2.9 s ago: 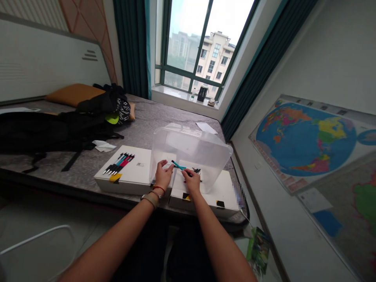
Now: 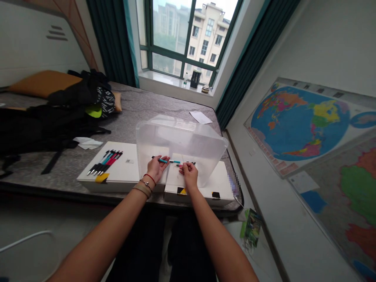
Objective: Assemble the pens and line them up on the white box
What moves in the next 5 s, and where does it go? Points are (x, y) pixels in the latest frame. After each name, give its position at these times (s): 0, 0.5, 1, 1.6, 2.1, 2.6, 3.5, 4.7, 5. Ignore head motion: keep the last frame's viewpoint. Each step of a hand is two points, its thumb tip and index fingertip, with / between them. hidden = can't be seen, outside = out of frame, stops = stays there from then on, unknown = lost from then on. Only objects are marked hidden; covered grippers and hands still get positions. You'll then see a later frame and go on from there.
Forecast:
teal pen: (162, 160) (162, 169) (159, 174) (160, 174) (162, 164) (169, 162) (164, 161) (161, 160) (161, 158)
left hand: (161, 158)/(161, 156) (162, 165)/(158, 165) (157, 173)/(154, 171) (158, 176)/(157, 173) (158, 169)/(157, 165) (163, 168)/(163, 164) (168, 163)/(165, 160) stops
right hand: (183, 163)/(183, 165) (178, 166)/(177, 167) (180, 168)/(179, 168) (174, 163)/(173, 163) (172, 154)/(171, 154) (175, 157)/(174, 157) (177, 174)/(177, 172) (164, 162)/(160, 161) (172, 153)/(170, 151)

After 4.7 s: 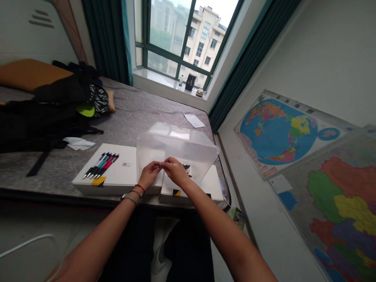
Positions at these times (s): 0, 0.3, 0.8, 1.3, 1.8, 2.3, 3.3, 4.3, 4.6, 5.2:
teal pen: (159, 164) (159, 163) (159, 165) (160, 162) (160, 166) (162, 166) (168, 171) (171, 172) stops
left hand: (164, 168)/(161, 165) (163, 167)/(161, 164) (162, 166)/(161, 165) (162, 166)/(160, 164) (162, 167)/(162, 165) (163, 168)/(164, 166) (166, 172)/(167, 169) (168, 174)/(168, 172) stops
right hand: (162, 167)/(158, 166) (170, 159)/(168, 156) (177, 171)/(177, 172) (178, 165)/(177, 166) (183, 163)/(182, 164) (172, 163)/(171, 163) (173, 166)/(174, 168) (177, 168)/(177, 171) (178, 168)/(178, 173) (178, 173)/(180, 171)

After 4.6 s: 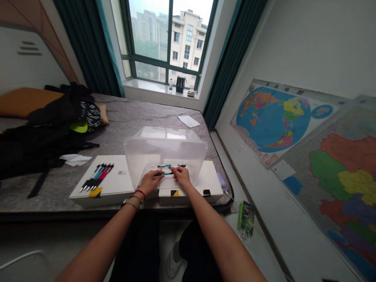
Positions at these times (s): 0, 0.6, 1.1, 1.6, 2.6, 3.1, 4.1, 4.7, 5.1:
teal pen: (166, 173) (167, 172) (163, 174) (164, 175) (167, 175) (165, 175) (166, 175) (161, 167) (165, 169)
left hand: (164, 175)/(164, 173) (164, 174)/(164, 174) (165, 177)/(162, 174) (166, 178)/(166, 174) (167, 178)/(166, 174) (165, 177)/(166, 174) (164, 177)/(166, 174) (164, 173)/(162, 169) (163, 166)/(161, 166)
right hand: (172, 168)/(173, 172) (173, 172)/(175, 171) (171, 170)/(173, 180) (169, 170)/(171, 180) (170, 172)/(172, 177) (169, 172)/(170, 177) (168, 174)/(170, 176) (174, 168)/(173, 175) (175, 169)/(174, 176)

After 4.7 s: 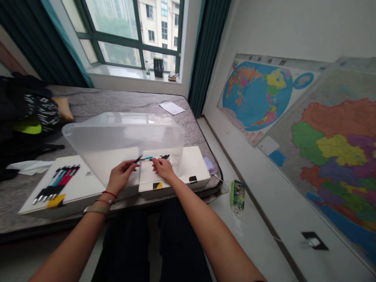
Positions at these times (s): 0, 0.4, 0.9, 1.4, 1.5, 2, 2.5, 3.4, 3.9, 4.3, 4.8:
teal pen: (136, 161) (139, 163) (138, 161) (145, 162) (145, 162) (145, 162) (138, 163) (148, 166) (147, 164) (148, 163) (144, 165)
left hand: (139, 167)/(139, 163) (136, 159)/(136, 159) (132, 161)/(132, 159) (140, 167)/(138, 165) (140, 167)/(138, 166) (139, 166)/(136, 166) (132, 161)/(134, 159) (147, 167)/(147, 175) (147, 163)/(145, 168) (149, 166)/(146, 168) (149, 167)/(147, 164)
right hand: (151, 160)/(152, 167) (153, 160)/(154, 168) (149, 166)/(151, 167) (152, 161)/(153, 161) (152, 161)/(153, 161) (154, 159)/(155, 162) (146, 168)/(148, 170) (151, 161)/(154, 168) stops

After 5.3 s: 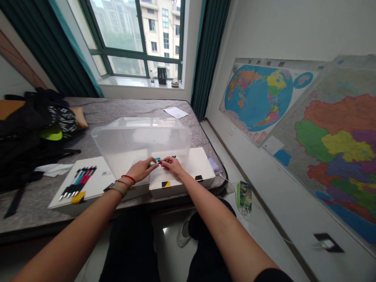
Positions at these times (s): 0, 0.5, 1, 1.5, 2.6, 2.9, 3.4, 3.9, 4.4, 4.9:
teal pen: (155, 163) (154, 164) (146, 163) hidden hidden (145, 165) (139, 165) (132, 166) (128, 160) (133, 159)
black pen grip section: hidden hidden (160, 162) (168, 159) (162, 161) (161, 161) (154, 169) hidden hidden hidden
left hand: (157, 165)/(155, 165) (154, 164)/(153, 169) (149, 165)/(148, 169) (141, 162)/(142, 164) (143, 160)/(146, 159) (141, 168)/(147, 161) (139, 167)/(143, 167) (132, 165)/(139, 164) (133, 160)/(139, 157) (135, 161)/(140, 155)
right hand: (161, 162)/(162, 161) (160, 163)/(162, 163) (160, 164)/(162, 162) (166, 159)/(168, 158) (165, 160)/(164, 160) (163, 163)/(161, 160) (156, 170)/(153, 170) (150, 160)/(150, 163) (149, 160)/(149, 161) (141, 154)/(140, 155)

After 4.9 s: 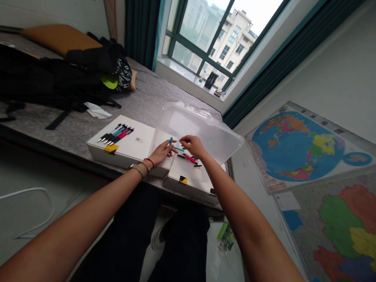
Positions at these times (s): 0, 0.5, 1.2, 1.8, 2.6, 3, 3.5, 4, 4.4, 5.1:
left hand: (174, 145)/(176, 142) (177, 149)/(180, 148) (171, 142)/(173, 144) (175, 149)/(174, 153) (176, 149)/(175, 153) (177, 149)/(175, 154) (176, 147)/(177, 150) (177, 148)/(177, 151) (177, 150)/(176, 153) (174, 148)/(175, 148)
right hand: (181, 142)/(179, 142) (178, 144)/(174, 142) (181, 153)/(180, 154) (178, 152)/(177, 153) (177, 149)/(175, 149) (179, 143)/(175, 143) (183, 151)/(182, 148) (186, 149)/(183, 148) (189, 145)/(185, 144) (189, 150)/(187, 149)

